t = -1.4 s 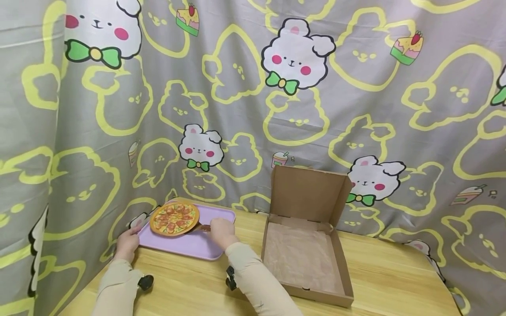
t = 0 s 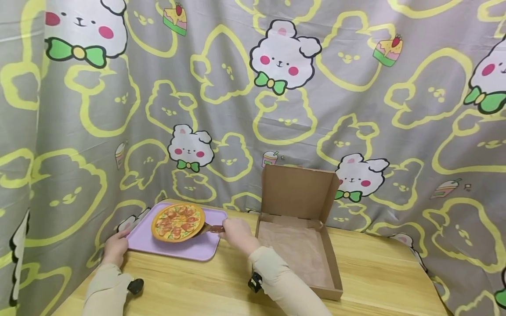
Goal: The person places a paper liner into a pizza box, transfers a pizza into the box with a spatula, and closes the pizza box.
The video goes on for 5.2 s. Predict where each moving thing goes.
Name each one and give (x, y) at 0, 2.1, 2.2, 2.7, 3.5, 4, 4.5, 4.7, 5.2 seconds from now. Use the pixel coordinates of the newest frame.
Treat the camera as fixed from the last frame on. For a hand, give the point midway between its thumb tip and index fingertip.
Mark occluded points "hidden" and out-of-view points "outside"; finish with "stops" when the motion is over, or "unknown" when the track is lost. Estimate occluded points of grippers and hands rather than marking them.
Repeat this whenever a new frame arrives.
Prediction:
round toy pizza: (178, 223) (235, 218) (239, 218) (261, 217) (290, 224) (299, 231) (296, 240) (295, 241) (289, 245)
metal spatula with wooden handle: (206, 228) (267, 231) (271, 231) (293, 233) (323, 240) (332, 248) (330, 257) (329, 258) (322, 259)
left hand: (122, 237) (128, 230) (129, 227) (155, 212) (200, 210) (233, 222) (250, 242) (252, 247) (254, 251)
right hand: (222, 236) (285, 243) (290, 244) (314, 247) (346, 261) (359, 267) (357, 273) (355, 274) (346, 273)

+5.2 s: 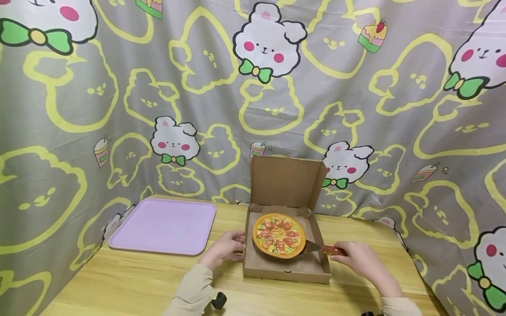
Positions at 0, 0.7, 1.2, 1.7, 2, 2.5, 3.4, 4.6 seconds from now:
metal spatula with wooden handle: (311, 247) (308, 245) (307, 237) (305, 233) (307, 235) (315, 245) (338, 250) (349, 258)
right hand: (334, 259) (331, 255) (330, 243) (327, 231) (333, 229) (348, 245) (378, 248) (398, 272)

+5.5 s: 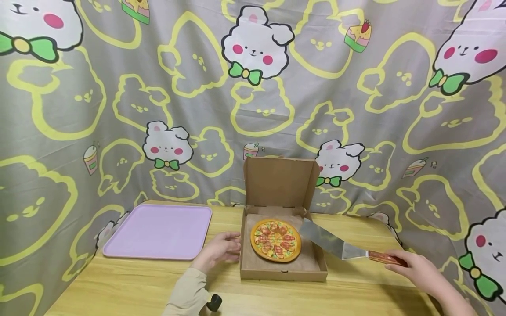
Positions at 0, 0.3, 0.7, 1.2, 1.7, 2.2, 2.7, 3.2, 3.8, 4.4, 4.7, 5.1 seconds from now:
metal spatula with wooden handle: (340, 248) (335, 245) (321, 239) (297, 224) (262, 214) (239, 209) (225, 210) (214, 219) (201, 227) (196, 237) (187, 241) (180, 239)
left hand: (239, 243) (236, 237) (223, 225) (192, 211) (150, 214) (123, 229) (116, 247) (117, 254) stops
right hand: (387, 261) (381, 260) (365, 251) (337, 235) (301, 223) (276, 217) (259, 216) (247, 222) (236, 229) (229, 236) (222, 240) (211, 238)

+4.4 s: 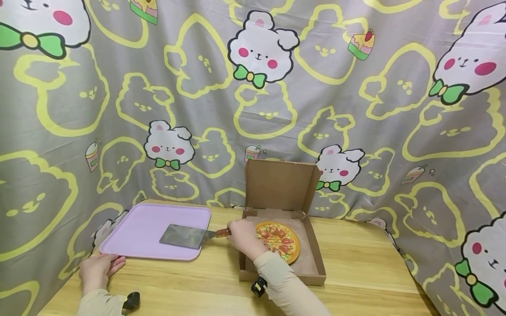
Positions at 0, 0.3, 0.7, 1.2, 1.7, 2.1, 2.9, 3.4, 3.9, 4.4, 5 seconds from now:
metal spatula with wooden handle: (196, 237) (188, 241) (177, 240) (172, 241) (181, 242) stops
left hand: (115, 258) (115, 257) (114, 257) (114, 257) (112, 258) (114, 258) (108, 247) (126, 223) (169, 208) (203, 190) (236, 172)
right hand: (229, 237) (221, 241) (211, 239) (208, 239) (229, 233) (248, 234) (288, 230) (310, 230) (326, 225) (331, 206) (327, 185)

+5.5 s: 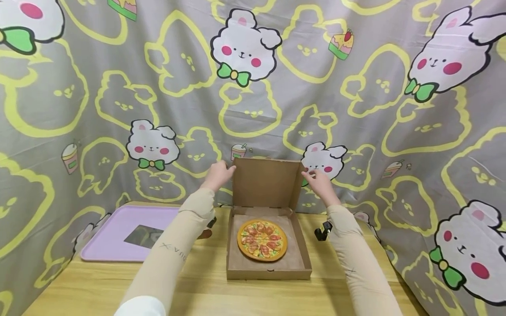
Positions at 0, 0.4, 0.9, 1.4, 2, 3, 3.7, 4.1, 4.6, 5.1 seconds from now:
cardboard pizza box: (267, 217) (267, 216) (268, 214) (269, 211) (269, 221) (271, 230) stops
left hand: (232, 169) (234, 169) (236, 162) (234, 168) (233, 188) (235, 210) (231, 228) (232, 234) (231, 236) (231, 238)
right hand: (307, 174) (302, 176) (308, 172) (310, 176) (308, 196) (310, 215) (307, 237) (303, 243) (305, 241) (313, 237)

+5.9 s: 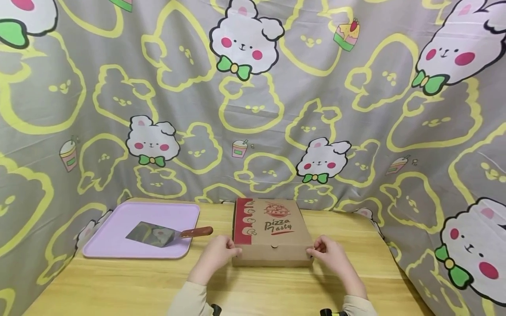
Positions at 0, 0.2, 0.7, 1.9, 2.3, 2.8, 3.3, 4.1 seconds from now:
left hand: (237, 254) (235, 256) (236, 257) (236, 254) (234, 238) (233, 241) (234, 242) (233, 247)
right hand: (313, 252) (312, 255) (313, 257) (312, 255) (313, 240) (309, 241) (308, 242) (307, 246)

